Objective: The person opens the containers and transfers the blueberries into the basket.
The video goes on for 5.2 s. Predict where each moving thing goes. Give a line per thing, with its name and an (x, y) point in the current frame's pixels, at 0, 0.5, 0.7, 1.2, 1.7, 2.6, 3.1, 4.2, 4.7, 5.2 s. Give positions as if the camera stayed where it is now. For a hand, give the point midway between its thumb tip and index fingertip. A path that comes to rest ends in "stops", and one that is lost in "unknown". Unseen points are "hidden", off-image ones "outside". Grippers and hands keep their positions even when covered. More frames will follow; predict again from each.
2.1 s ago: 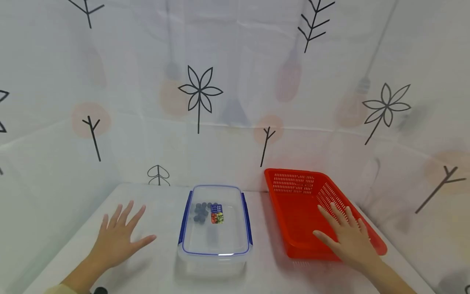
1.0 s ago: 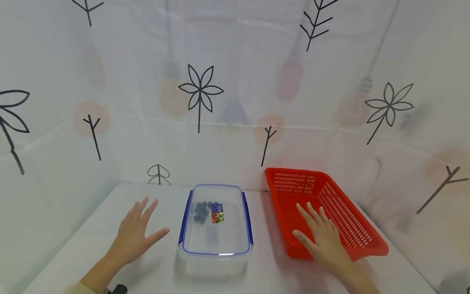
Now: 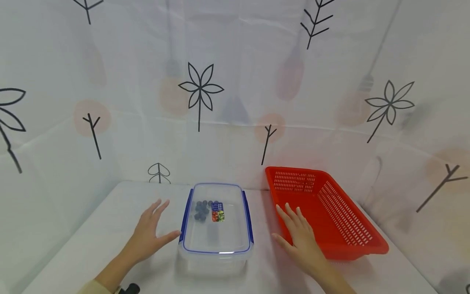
left hand: (180, 216) (185, 217) (187, 217) (190, 220) (191, 221) (189, 217) (186, 226) (196, 225) stops
right hand: (279, 221) (267, 222) (262, 224) (252, 223) (248, 227) (249, 229) (249, 229) (254, 220) stops

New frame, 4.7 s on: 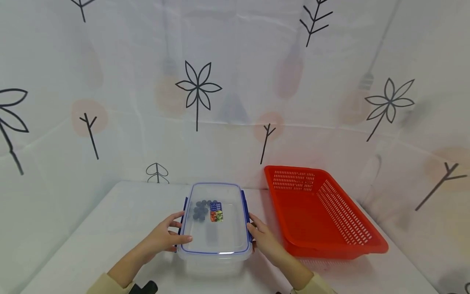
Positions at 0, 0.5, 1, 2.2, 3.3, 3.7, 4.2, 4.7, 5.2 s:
clear plastic lid with blue trim and label: (215, 217) (215, 217) (215, 217) (215, 218) (215, 216) (214, 214) (214, 211) (210, 207) (203, 202)
left hand: (194, 226) (194, 226) (193, 228) (192, 238) (192, 238) (192, 235) (191, 233) (185, 227) (176, 222)
right hand: (253, 219) (255, 220) (258, 226) (250, 239) (252, 233) (251, 231) (251, 230) (246, 229) (238, 223)

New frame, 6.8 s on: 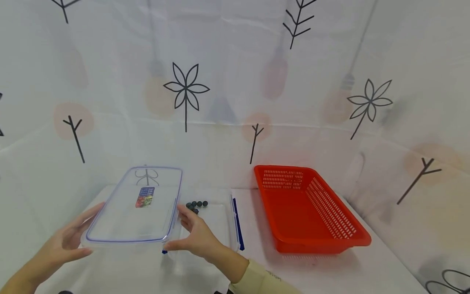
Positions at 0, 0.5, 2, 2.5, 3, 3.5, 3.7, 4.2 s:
clear plastic lid with blue trim and label: (142, 203) (127, 206) (110, 232) (110, 237) stops
left hand: (103, 227) (84, 229) (70, 249) (66, 258) (75, 240) (100, 225) (108, 223) (127, 223)
right hand: (177, 225) (160, 229) (135, 255) (136, 258) (131, 257) (130, 252) (136, 249) (161, 244)

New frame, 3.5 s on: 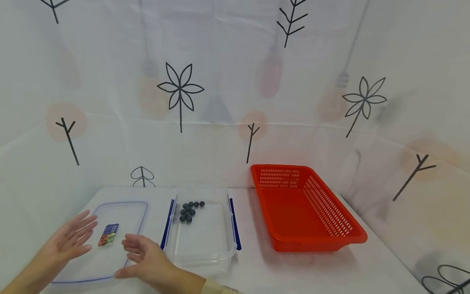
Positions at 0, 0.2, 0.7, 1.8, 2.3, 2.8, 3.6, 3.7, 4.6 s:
left hand: (94, 228) (102, 226) (122, 225) (173, 226) (177, 231) stops
right hand: (124, 254) (131, 252) (157, 246) (199, 240) (211, 239) (223, 224) (215, 206) (212, 204) (204, 190)

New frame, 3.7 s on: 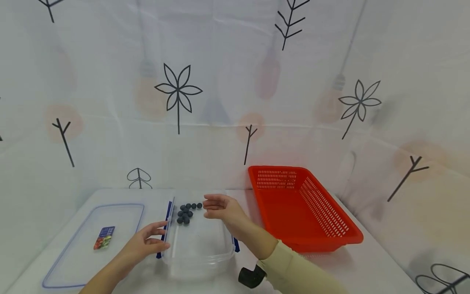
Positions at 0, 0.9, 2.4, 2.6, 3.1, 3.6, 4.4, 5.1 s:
blueberry: (199, 206) (199, 206) (199, 206) (199, 206) (200, 209) (191, 210) (175, 199) (208, 173)
right hand: (210, 206) (202, 192) (204, 204) (206, 207) (208, 212) (198, 213) (181, 204) (214, 177)

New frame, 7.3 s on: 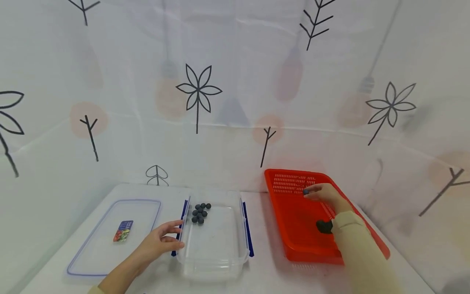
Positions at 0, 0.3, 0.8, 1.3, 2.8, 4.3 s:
blueberry: (305, 192) (304, 200) (300, 215) stops
right hand: (311, 194) (311, 203) (316, 205) (313, 194) (267, 203) (217, 206)

